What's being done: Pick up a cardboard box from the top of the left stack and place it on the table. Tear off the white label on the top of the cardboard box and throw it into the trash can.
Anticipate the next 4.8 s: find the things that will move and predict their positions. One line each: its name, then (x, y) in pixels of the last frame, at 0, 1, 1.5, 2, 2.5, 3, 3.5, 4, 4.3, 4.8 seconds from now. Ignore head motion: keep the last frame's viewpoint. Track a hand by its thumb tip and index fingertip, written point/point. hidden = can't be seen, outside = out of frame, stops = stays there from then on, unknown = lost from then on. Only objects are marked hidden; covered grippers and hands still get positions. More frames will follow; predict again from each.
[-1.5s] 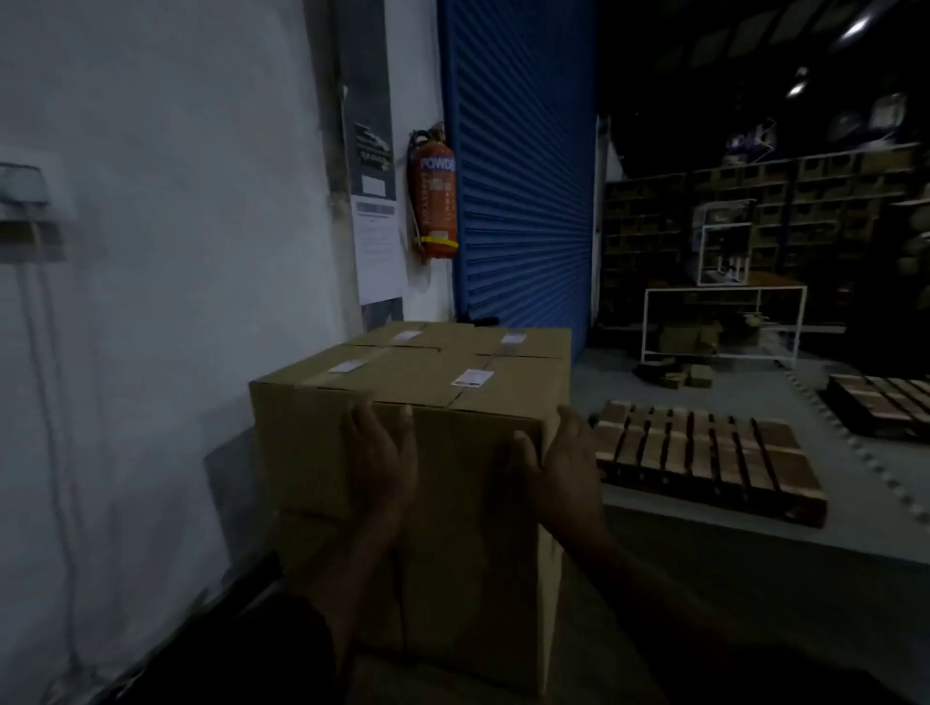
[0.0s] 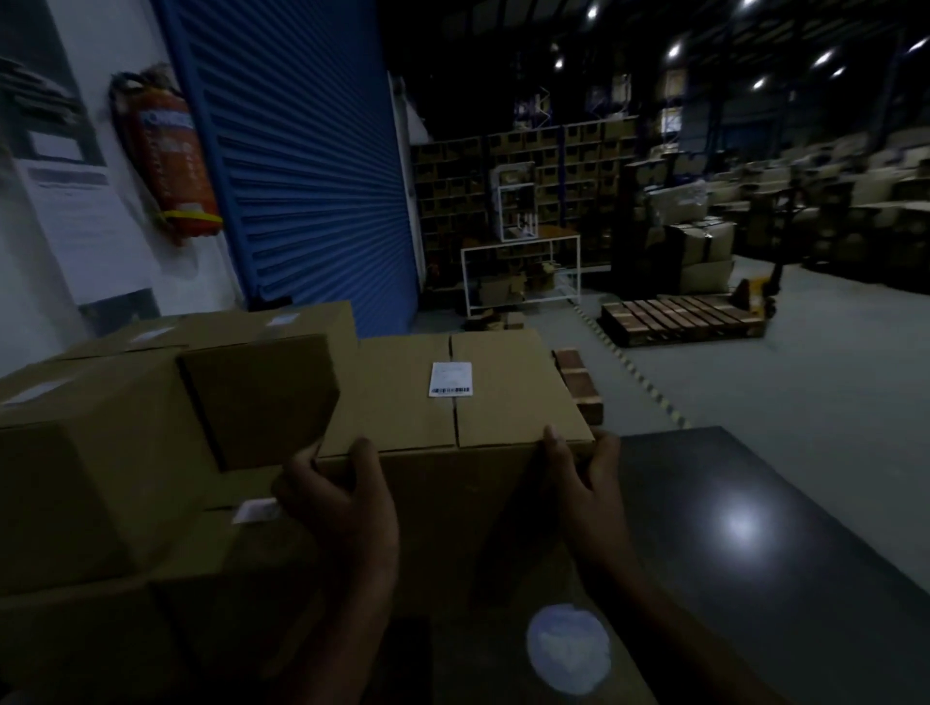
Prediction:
cardboard box: (458, 458) (651, 505) (670, 488) (665, 501) (669, 491) (670, 492) (667, 489) stops
left hand: (357, 431)/(321, 436) (601, 478)/(535, 473) (625, 478)/(585, 438) (660, 456)/(621, 425) (651, 453)/(631, 440) (651, 457)/(632, 447) (652, 457)/(633, 447) (649, 460)/(632, 438) (649, 464)/(631, 438) (650, 463)/(614, 428)
right hand: (556, 433)/(569, 416) (673, 544)/(704, 522) (638, 496)/(637, 501) (679, 491)/(683, 473) (678, 475)/(677, 451) (674, 473)/(678, 454) (676, 466)/(678, 453) (657, 460)/(665, 455) (655, 465)/(666, 460) (657, 458)/(654, 458)

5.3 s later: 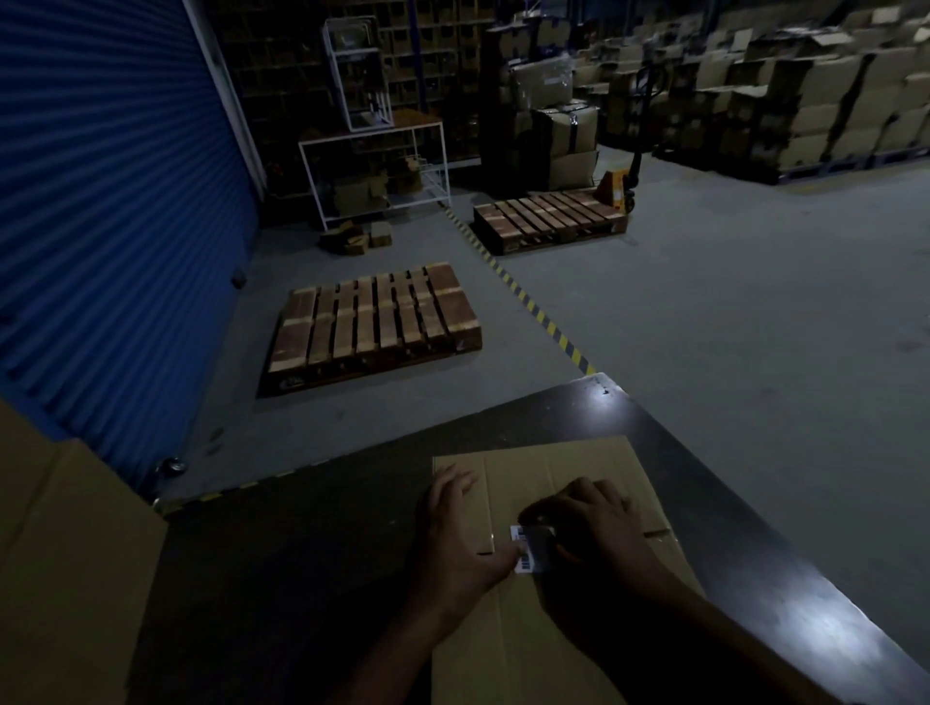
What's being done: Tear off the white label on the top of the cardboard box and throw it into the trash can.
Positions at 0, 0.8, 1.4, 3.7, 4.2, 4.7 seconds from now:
cardboard box: (552, 574) (551, 560) (553, 555) hidden hidden (567, 564)

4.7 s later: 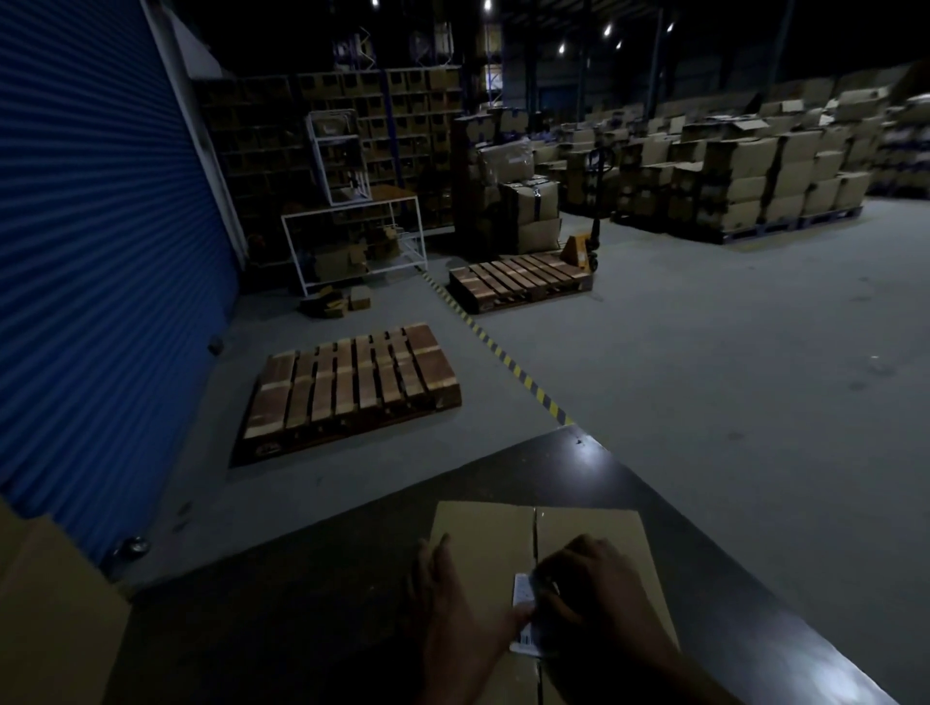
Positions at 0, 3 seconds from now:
left hand: (538, 573)/(442, 508) (523, 599)/(450, 529)
right hand: (534, 584)/(530, 575) (521, 462)/(533, 458)

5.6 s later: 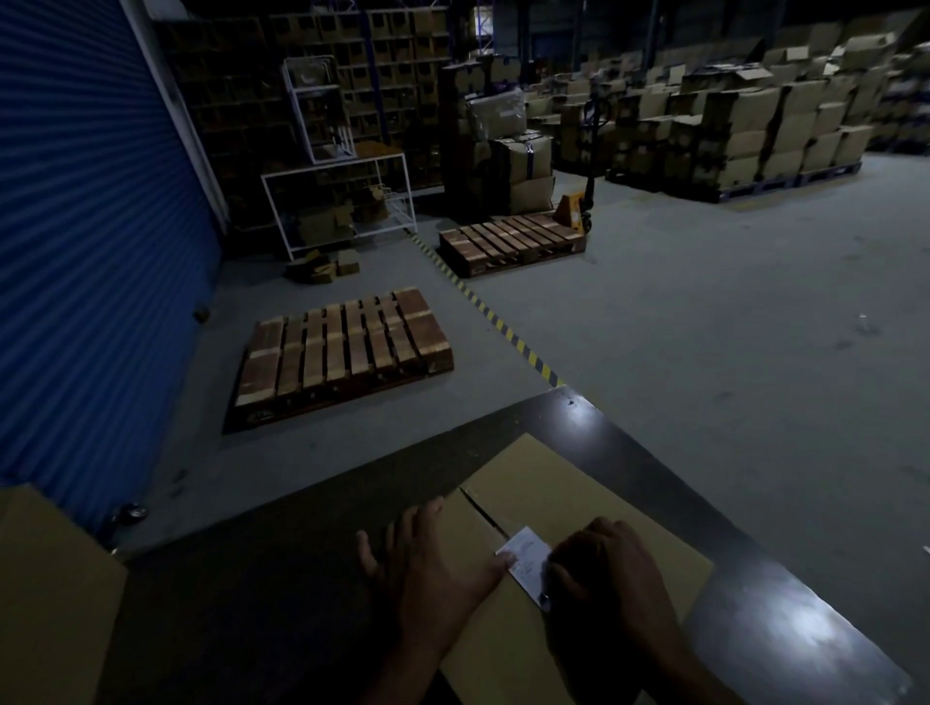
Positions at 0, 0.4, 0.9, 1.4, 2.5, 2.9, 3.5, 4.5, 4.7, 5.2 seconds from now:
cardboard box: (549, 574) (550, 576) (549, 575) (550, 576) (529, 576) stops
white barcode label: (529, 564) (529, 564) (529, 564) (529, 564) (529, 564) (529, 564) (515, 559) (510, 558) stops
left hand: (512, 538)/(441, 492) (513, 542)/(440, 489) (510, 536)/(442, 490) (491, 525)/(446, 499) (444, 528)/(408, 505) (482, 628)/(392, 544) (541, 566)/(485, 512) (534, 574)/(486, 509) stops
right hand: (546, 560)/(558, 568) (548, 560)/(560, 568) (538, 558)/(549, 543) (526, 531)/(531, 530) (595, 600)/(613, 569) (548, 538)/(544, 509) (535, 525)/(538, 512) (529, 513)/(530, 503) (525, 510)/(529, 506) (522, 511)/(527, 512)

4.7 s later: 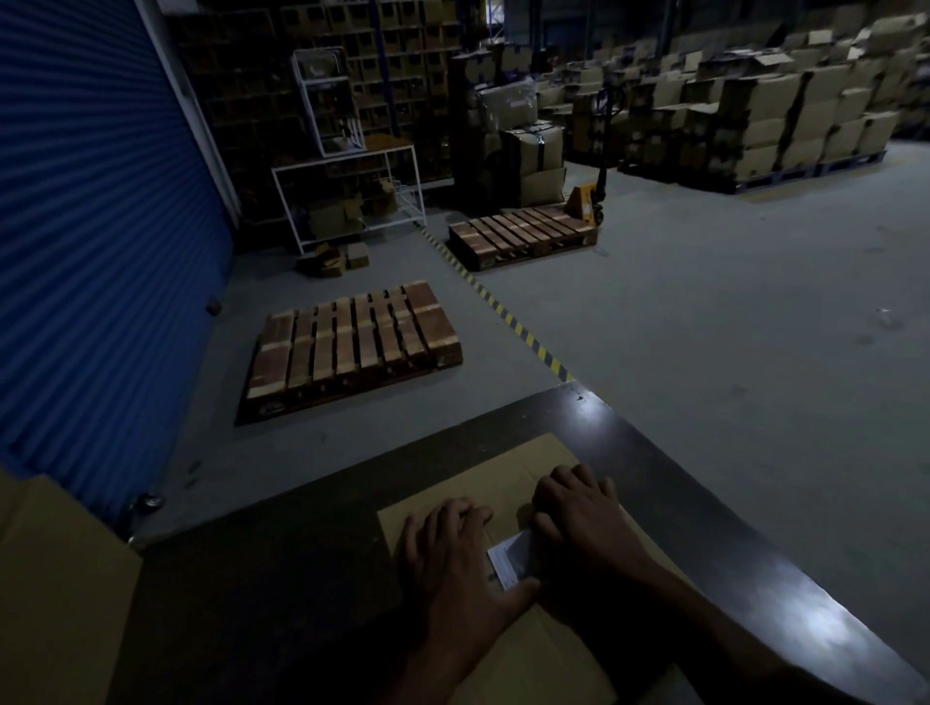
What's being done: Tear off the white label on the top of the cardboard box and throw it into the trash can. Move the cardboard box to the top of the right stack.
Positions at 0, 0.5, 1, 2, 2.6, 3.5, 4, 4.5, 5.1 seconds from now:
cardboard box: (530, 571) (532, 573) (532, 576) (528, 583) (518, 589) (545, 620) stops
white barcode label: (514, 557) (511, 559) (522, 554) (522, 563) (585, 565) outside outside hidden hidden
left hand: (541, 572)/(493, 505) (539, 574)/(493, 510) (454, 523)/(461, 517) (467, 536)/(454, 532) (464, 536)/(457, 537) outside outside outside (547, 594)/(518, 545)
right hand: (532, 507)/(536, 503) (529, 509)/(534, 509) (529, 528)/(529, 505) (538, 531)/(547, 527) (619, 548)/(618, 532) outside outside outside (577, 593)/(571, 571)

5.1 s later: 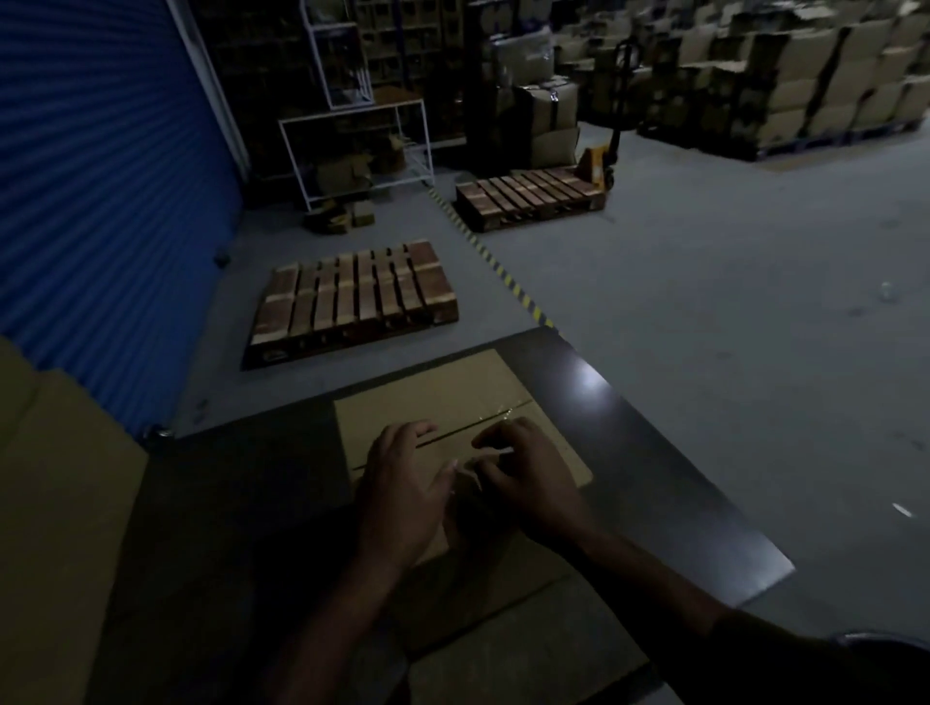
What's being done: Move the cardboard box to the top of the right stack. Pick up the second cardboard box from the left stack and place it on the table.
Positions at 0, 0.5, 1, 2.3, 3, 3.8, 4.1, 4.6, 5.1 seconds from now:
cardboard box: (462, 472) (462, 472) (435, 472) (552, 315) (497, 322) stops
cardboard box: hidden hidden hidden hidden outside outside outside outside (255, 468)
left hand: (454, 454)/(436, 418) (429, 461)/(428, 430) (404, 493)/(355, 471) (522, 320)/(478, 307) (288, 357)/(231, 334) outside outside outside (151, 441)/(176, 454)
right hand: (476, 452)/(475, 438) (458, 443)/(463, 410) (533, 437)/(554, 433) (595, 297)/(611, 290) (309, 359)/(306, 321) outside outside outside (386, 426)/(417, 424)

